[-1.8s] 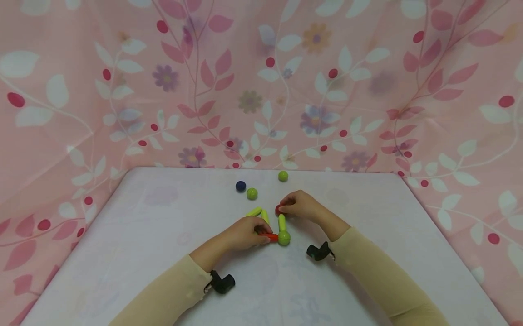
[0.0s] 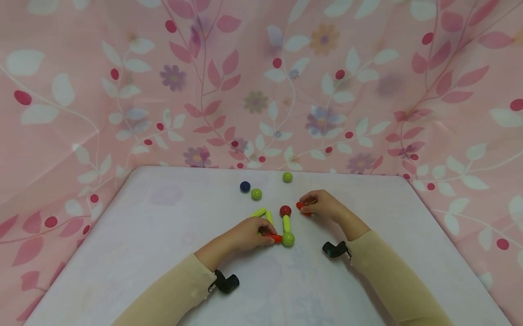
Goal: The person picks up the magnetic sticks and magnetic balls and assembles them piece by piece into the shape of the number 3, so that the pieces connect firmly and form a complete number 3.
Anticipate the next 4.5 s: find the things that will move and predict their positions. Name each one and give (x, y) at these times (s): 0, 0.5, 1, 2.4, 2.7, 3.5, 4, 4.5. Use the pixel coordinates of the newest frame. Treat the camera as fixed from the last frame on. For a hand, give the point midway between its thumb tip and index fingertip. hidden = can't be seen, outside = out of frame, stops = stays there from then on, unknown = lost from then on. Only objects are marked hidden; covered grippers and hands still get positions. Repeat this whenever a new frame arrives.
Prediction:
red magnetic stick: (304, 208) (304, 208) (303, 208) (294, 199) (292, 198) (286, 199) stops
right hand: (299, 207) (299, 207) (300, 206) (290, 196) (288, 195) (285, 195) stops

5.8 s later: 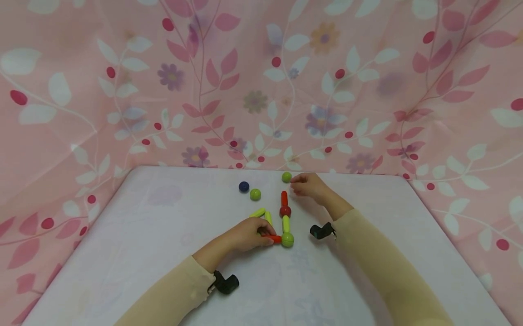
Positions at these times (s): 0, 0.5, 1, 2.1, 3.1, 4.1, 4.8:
green magnetic ball: (287, 177) (287, 177) (287, 177) (287, 175) (284, 185) stops
right hand: (290, 185) (290, 174) (286, 175) (285, 174) (281, 183) stops

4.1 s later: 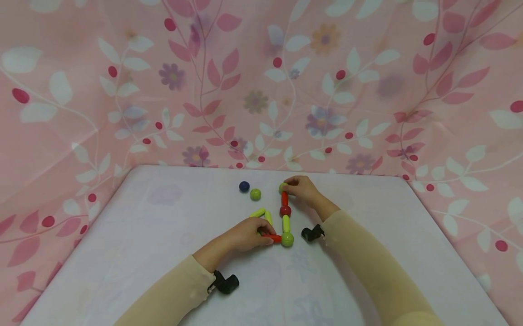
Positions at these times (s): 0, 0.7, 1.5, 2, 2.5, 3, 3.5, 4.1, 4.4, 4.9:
yellow magnetic stick: (258, 213) (258, 213) (258, 213) (259, 213) (259, 213) (258, 213) (258, 213) (262, 196) (266, 189) (270, 181)
left hand: (272, 241) (273, 241) (271, 236) (262, 219) (257, 213) (256, 216) (254, 214) (258, 198) (264, 190) (266, 181)

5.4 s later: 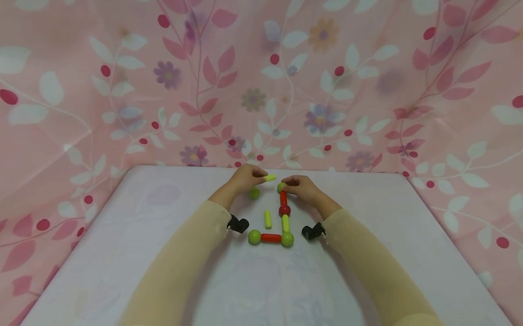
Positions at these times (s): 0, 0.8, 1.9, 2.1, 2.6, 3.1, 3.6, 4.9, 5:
left hand: (265, 178) (266, 186) (264, 186) (262, 186) (257, 185) (255, 192) (255, 196) (255, 191) (255, 189)

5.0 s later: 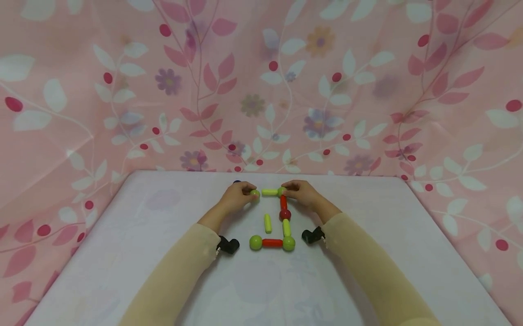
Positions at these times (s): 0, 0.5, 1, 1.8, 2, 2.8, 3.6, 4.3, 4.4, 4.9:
left hand: (255, 193) (256, 191) (256, 190) (257, 191) (256, 191) (258, 195) (270, 225) (266, 226) stops

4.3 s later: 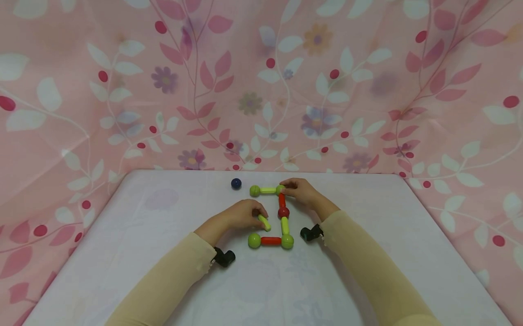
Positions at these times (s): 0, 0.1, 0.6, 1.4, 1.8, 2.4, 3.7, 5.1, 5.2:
left hand: (265, 224) (264, 224) (262, 225) (264, 219) (265, 216) (266, 215) (264, 214) (246, 195) (243, 190)
right hand: (278, 189) (278, 189) (278, 189) (279, 189) (278, 189) (278, 189) (284, 202) (282, 212) (282, 212)

